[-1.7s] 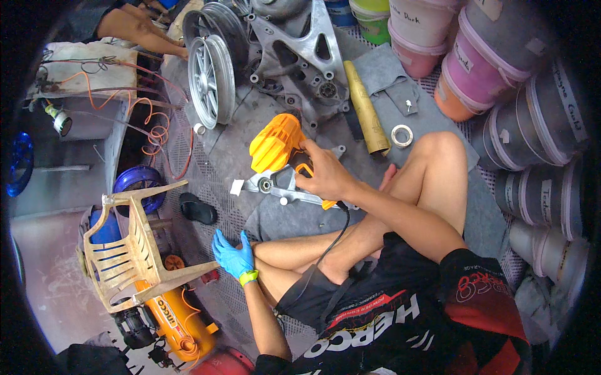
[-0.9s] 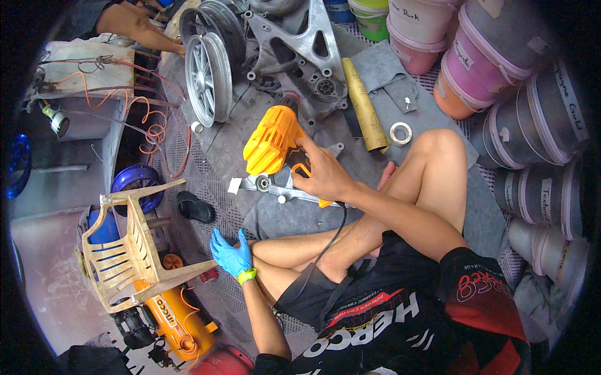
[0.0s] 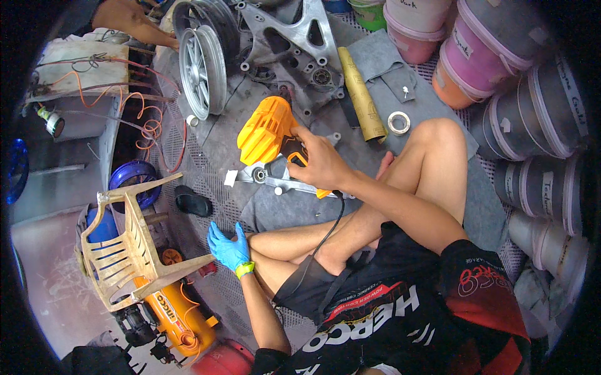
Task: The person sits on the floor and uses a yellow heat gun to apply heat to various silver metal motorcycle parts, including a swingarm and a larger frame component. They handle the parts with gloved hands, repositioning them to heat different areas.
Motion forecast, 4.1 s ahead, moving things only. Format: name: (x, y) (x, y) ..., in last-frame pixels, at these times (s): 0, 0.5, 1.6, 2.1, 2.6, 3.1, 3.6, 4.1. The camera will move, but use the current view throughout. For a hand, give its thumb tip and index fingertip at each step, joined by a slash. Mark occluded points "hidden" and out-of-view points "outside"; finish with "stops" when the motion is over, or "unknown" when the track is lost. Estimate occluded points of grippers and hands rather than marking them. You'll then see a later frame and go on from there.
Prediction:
yellow heat gun: (266, 131) (267, 127) (265, 121) (263, 126) (264, 159) (273, 162) (298, 171) (299, 168)
left hand: (237, 225)/(211, 223) (237, 225)/(211, 223) (237, 225)/(211, 223) (237, 225)/(210, 223) (237, 226)/(211, 224) (225, 228)/(210, 218) (320, 200)/(245, 183) (335, 197)/(243, 175)
right hand: (289, 162)/(291, 133) (290, 159)/(290, 128) (290, 153)/(288, 125) (286, 157)/(287, 129) (286, 197)/(294, 158) (298, 197)/(303, 162) (321, 207)/(321, 170) (308, 212)/(316, 169)

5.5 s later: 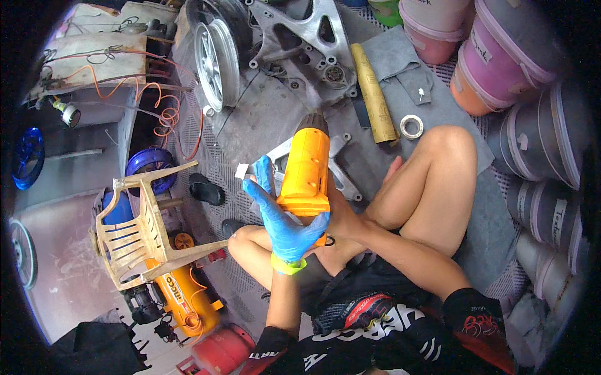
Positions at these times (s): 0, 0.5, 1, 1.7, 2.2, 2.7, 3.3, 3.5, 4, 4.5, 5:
yellow heat gun: (306, 172) (309, 169) (308, 168) (306, 168) (303, 168) (301, 168) (314, 166) (321, 160) (331, 147) (333, 137) (334, 143)
left hand: (328, 209)/(243, 179) (327, 204)/(250, 171) (328, 205)/(245, 172) (329, 205)/(243, 174) (325, 202)/(240, 172) (323, 200)/(235, 172) (326, 199)/(249, 169) (330, 197)/(260, 165) (331, 190)/(265, 157) stops
right hand: (296, 217)/(307, 174) (300, 217)/(301, 174) (300, 212)/(307, 171) (298, 212)/(309, 170) (298, 210)/(312, 171) (298, 209)/(313, 166) (310, 212)/(314, 173) (318, 208)/(319, 175) (328, 196)/(328, 170) (333, 188)/(334, 159) (334, 191)/(335, 159)

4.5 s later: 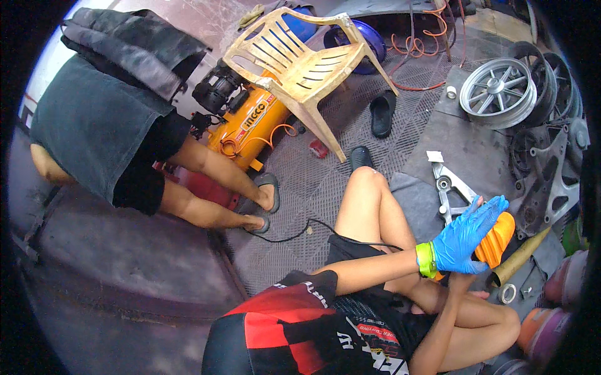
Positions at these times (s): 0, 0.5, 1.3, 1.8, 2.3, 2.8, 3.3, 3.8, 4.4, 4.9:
yellow heat gun: (496, 238) (493, 241) (477, 225) (474, 220) (476, 221) (476, 219) (475, 220) (476, 221) (492, 247) (502, 262)
black slipper: (362, 157) (362, 157) (362, 157) (362, 157) (362, 157) (362, 157) (362, 157) (362, 157) (380, 153) (394, 149)
left hand: (483, 266)/(501, 207) (482, 267)/(498, 207) (475, 259)/(485, 185) stops
right hand: (458, 254)/(477, 243) (457, 256)/(479, 245) (447, 242)/(479, 236) (446, 239)/(481, 231) (446, 243)/(480, 235) (446, 241)/(483, 234) (447, 240)/(478, 234) (446, 242)/(484, 235) (458, 255)/(469, 252) (464, 268)/(479, 265)

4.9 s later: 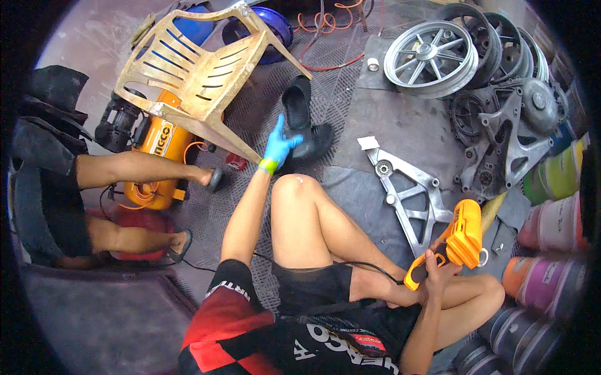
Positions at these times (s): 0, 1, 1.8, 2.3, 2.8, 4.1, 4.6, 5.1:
yellow heat gun: (464, 234) (437, 237) (436, 210) (440, 218) (459, 223) (437, 212) (443, 199) (468, 196)
black slipper: (298, 103) (311, 110) (537, 325) (449, 374) stops
black slipper: (312, 142) (302, 131) (509, 278) (478, 360) stops
red plastic bottle: (236, 162) (236, 162) (236, 162) (236, 162) (236, 162) (328, 125) (508, 272) (518, 293)
left hand: (298, 138)/(280, 117) (285, 89)/(279, 87) (486, 371)/(501, 357) outside (400, 316)/(424, 289) (255, 109)/(257, 89) (515, 288)/(521, 284) (508, 296)/(508, 294)
right hand: (425, 251)/(440, 243) (396, 255)/(408, 236) (398, 234)/(422, 213) (416, 241)/(442, 224) (427, 245)/(444, 231) (413, 241)/(435, 224) (418, 226)/(440, 211) (446, 217)/(457, 206)

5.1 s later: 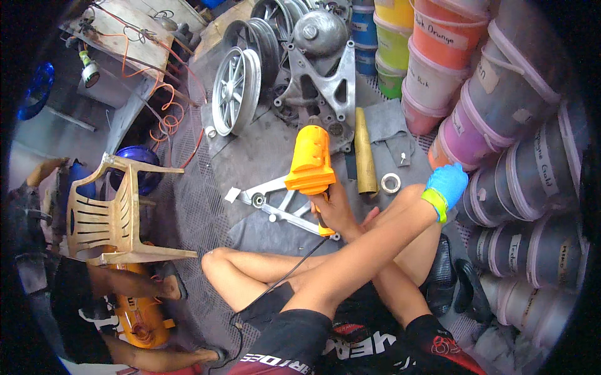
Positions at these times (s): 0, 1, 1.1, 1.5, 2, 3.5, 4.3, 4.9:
yellow heat gun: (312, 162) (374, 160) (379, 161) (382, 149) (388, 144) stops
red plastic bottle: (460, 169) (448, 176) (447, 176) (441, 179) stops
large metal engine casing with triangular bracket: (319, 96) (319, 96) (319, 96) (319, 96) (317, 101) (322, 104) (302, 112) (281, 116)
left hand: (455, 181)/(454, 179) (292, 235)/(284, 211) (278, 219)/(270, 200) (296, 156)/(295, 142) (297, 79)/(283, 78) (351, 77)/(334, 68) (316, 65)/(306, 62) (240, 73)/(237, 89)
right hand: (307, 193)/(311, 177) (357, 227)/(353, 180) (364, 226)/(359, 186) (362, 176)/(363, 170) (364, 170)/(364, 165) (372, 166)/(372, 158) stops

